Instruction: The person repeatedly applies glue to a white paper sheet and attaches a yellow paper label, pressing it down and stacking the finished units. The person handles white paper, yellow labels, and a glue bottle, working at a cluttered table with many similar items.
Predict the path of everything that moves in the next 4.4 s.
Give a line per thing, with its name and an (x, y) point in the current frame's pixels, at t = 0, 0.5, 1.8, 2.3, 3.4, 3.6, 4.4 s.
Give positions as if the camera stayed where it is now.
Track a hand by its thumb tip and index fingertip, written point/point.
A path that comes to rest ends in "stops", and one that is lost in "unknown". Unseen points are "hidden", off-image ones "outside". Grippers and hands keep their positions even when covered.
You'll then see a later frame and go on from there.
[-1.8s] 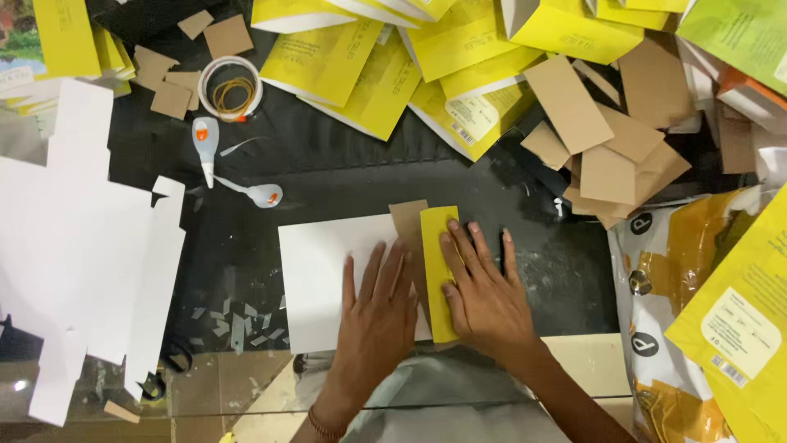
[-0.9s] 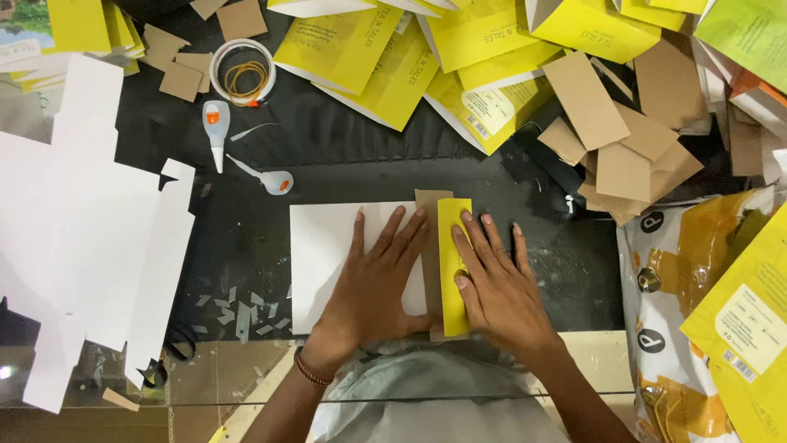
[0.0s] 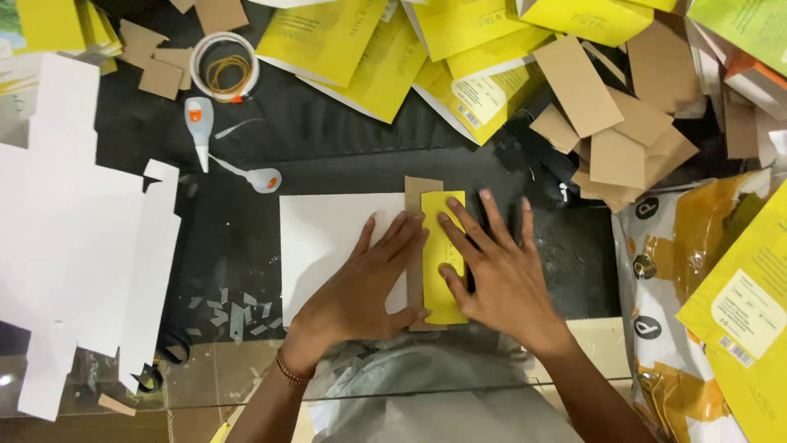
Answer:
yellow printed paper sleeve with white inside: (373, 258) (373, 259) (354, 330) (380, 315) (340, 283) (339, 280) (338, 277)
long brown cardboard strip: (418, 253) (419, 254) (382, 265) stops
glue bottle with long thin nozzle: (261, 180) (261, 180) (261, 180) (261, 180) (289, 346) (307, 329) (327, 313)
left hand: (422, 312)/(431, 228) (432, 302)/(429, 230) (291, 384)/(292, 331) (353, 374)/(320, 294) (310, 348)/(306, 326) (328, 325)/(319, 319) (345, 306)/(337, 305)
right hand: (441, 267)/(437, 216) (454, 325)/(441, 285) (414, 347)/(402, 294) (415, 342)/(404, 288) (418, 298)/(400, 245) (420, 297)/(399, 245) (418, 307)/(400, 244)

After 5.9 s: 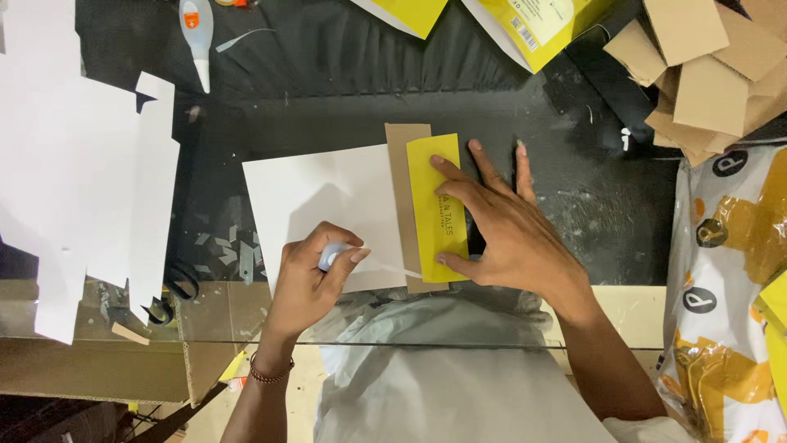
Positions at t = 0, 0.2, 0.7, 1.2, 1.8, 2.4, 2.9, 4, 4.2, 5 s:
glue bottle with long thin nozzle: (338, 256) (338, 254) (338, 254) (338, 255) (337, 253) (334, 243) (327, 224) (319, 179) (317, 175) (311, 166)
left hand: (361, 250)/(355, 250) (361, 248)/(354, 250) (361, 248)/(354, 249) (363, 248)/(357, 247) (361, 245)/(355, 247) (359, 235)/(351, 236) (349, 215)/(343, 216) (335, 162)/(331, 167) (334, 160)/(328, 165) (328, 149)/(323, 153)

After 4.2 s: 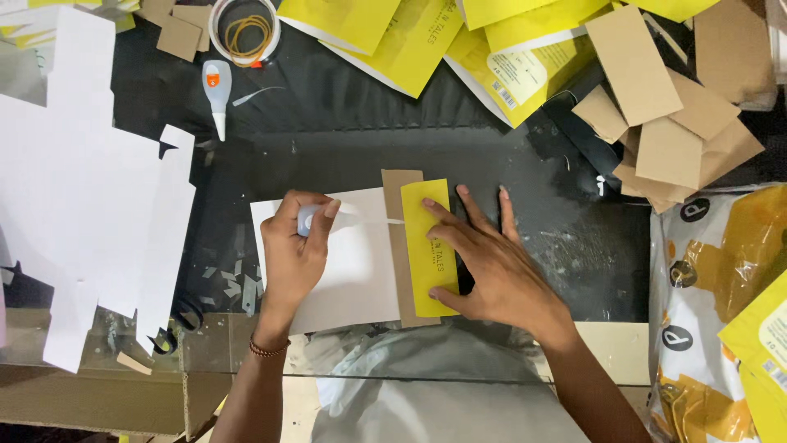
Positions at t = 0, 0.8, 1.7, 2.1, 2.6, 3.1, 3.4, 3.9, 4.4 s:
yellow printed paper sleeve with white inside: (355, 257) (358, 259) (358, 259) (357, 258) (357, 269) (364, 289) (368, 292) (393, 293) (409, 288)
glue bottle with long thin nozzle: (316, 218) (312, 210) (314, 221) (295, 232) (210, 199) (228, 205) (235, 204) stops
left hand: (332, 205)/(327, 208) (327, 195)/(322, 198) (322, 208)/(324, 209) (302, 217)/(308, 219) (225, 201)/(207, 201) (245, 204)/(222, 187) (232, 246)/(218, 238) (309, 323)/(329, 260) (423, 283)/(411, 238)
right hand: (434, 293)/(433, 244) (432, 293)/(432, 243) (433, 294)/(432, 245) (433, 293)/(433, 248) (436, 306)/(431, 255) (439, 328)/(438, 279) (445, 333)/(440, 281) (440, 328)/(441, 277) (443, 329)/(439, 274)

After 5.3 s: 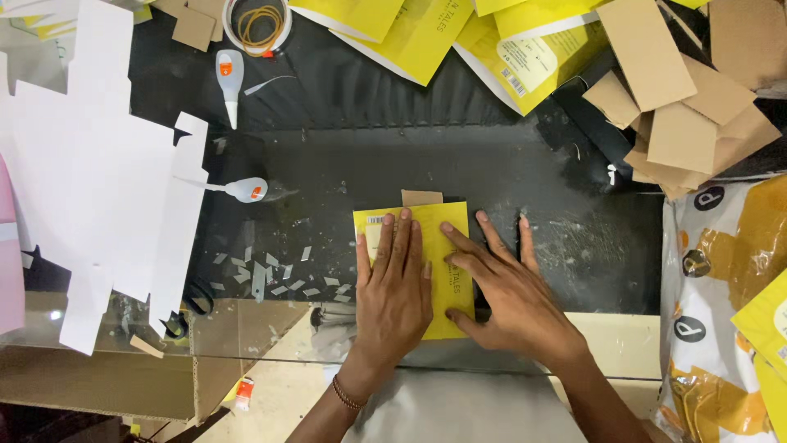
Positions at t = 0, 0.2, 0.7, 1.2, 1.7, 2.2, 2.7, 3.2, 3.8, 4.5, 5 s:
left hand: (426, 265)/(418, 221) (426, 266)/(417, 222) (425, 266)/(417, 222) (426, 264)/(418, 222) (426, 265)/(416, 223) (427, 263)/(415, 223) (425, 263)/(415, 222) (426, 264)/(416, 223) (415, 266)/(414, 225) (411, 278)/(412, 226) (414, 263)/(408, 222)
right hand: (449, 313)/(446, 266) (451, 313)/(447, 266) (450, 313)/(448, 267) (450, 314)/(447, 265) (453, 317)/(449, 266) (428, 332)/(443, 254) (428, 322)/(442, 253) (426, 326)/(438, 246) (429, 263)/(437, 198) (429, 210)/(420, 162) (456, 181)/(448, 182)

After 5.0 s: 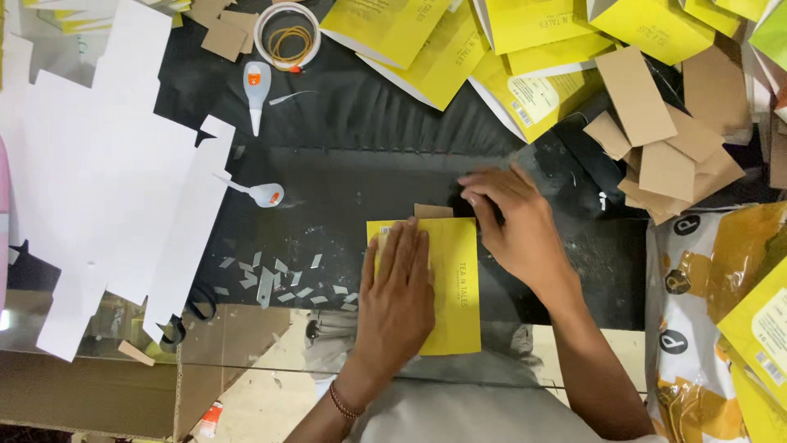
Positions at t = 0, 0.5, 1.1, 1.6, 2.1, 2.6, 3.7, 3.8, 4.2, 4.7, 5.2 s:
yellow printed paper sleeve with white inside: (423, 287) (427, 286) (450, 252) (444, 240) (404, 211) (394, 189) outside outside hidden hidden hidden
long brown cardboard strip: (433, 212) (436, 212) (392, 188) (480, 308) (511, 268) (689, 176) (515, 296) (515, 296) (414, 273) (154, 314) (330, 259)
yellow printed paper sleeve with white inside: (760, 330) (760, 330) (760, 330) (760, 330) (760, 330) (760, 330) outside outside outside (402, 245) (415, 257)
left hand: (428, 272)/(424, 232) (432, 236)/(426, 208) (390, 215)/(396, 214) (369, 214)/(375, 215) (323, 206)/(334, 205) (318, 211)/(325, 214) (656, 182)/(671, 123) (539, 235)/(551, 190) (387, 283)/(373, 278) (180, 334)/(198, 321) (325, 282)/(333, 271)
right hand: (472, 196)/(464, 197) (492, 244)/(490, 230) (550, 309)/(508, 308) (502, 311)/(501, 312) (542, 293)/(546, 300) (780, 241)/outside (768, 392)/outside outside outside/(777, 400) (489, 253)/(501, 258) (548, 258)/(531, 223)

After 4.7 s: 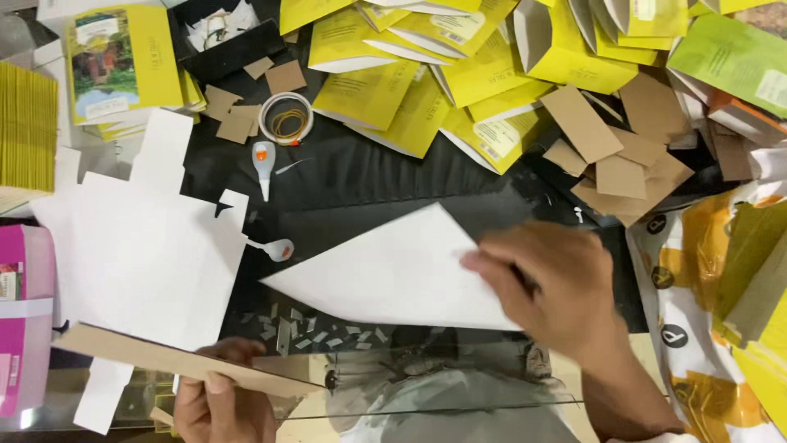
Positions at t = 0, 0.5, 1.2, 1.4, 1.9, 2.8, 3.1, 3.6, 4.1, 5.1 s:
long brown cardboard strip: (191, 361) (338, 292) (372, 298) (372, 301) (372, 290) (486, 264) (482, 265) (479, 253) (472, 248) (477, 240)
yellow printed paper sleeve with white inside: (400, 273) (421, 281) (456, 280) (439, 277) (433, 311) (432, 255) stops
left hand: (214, 375)/(228, 364) (336, 314)/(342, 305) (368, 309)/(370, 318) (369, 313)/(371, 315) (368, 313)/(365, 299) (480, 264)/(469, 238) (474, 253)/(470, 233) (479, 340)/(473, 255) (482, 332)/(469, 254) (508, 324)/(472, 250)
right hand: (464, 262)/(476, 266) (518, 263)/(501, 237) (559, 249)/(543, 212) (505, 248)/(520, 201) (518, 262)/(494, 224) (533, 271)/(526, 228) (505, 272)/(497, 227) (496, 273)/(492, 228) (483, 278)/(484, 230) (487, 256)/(483, 214)

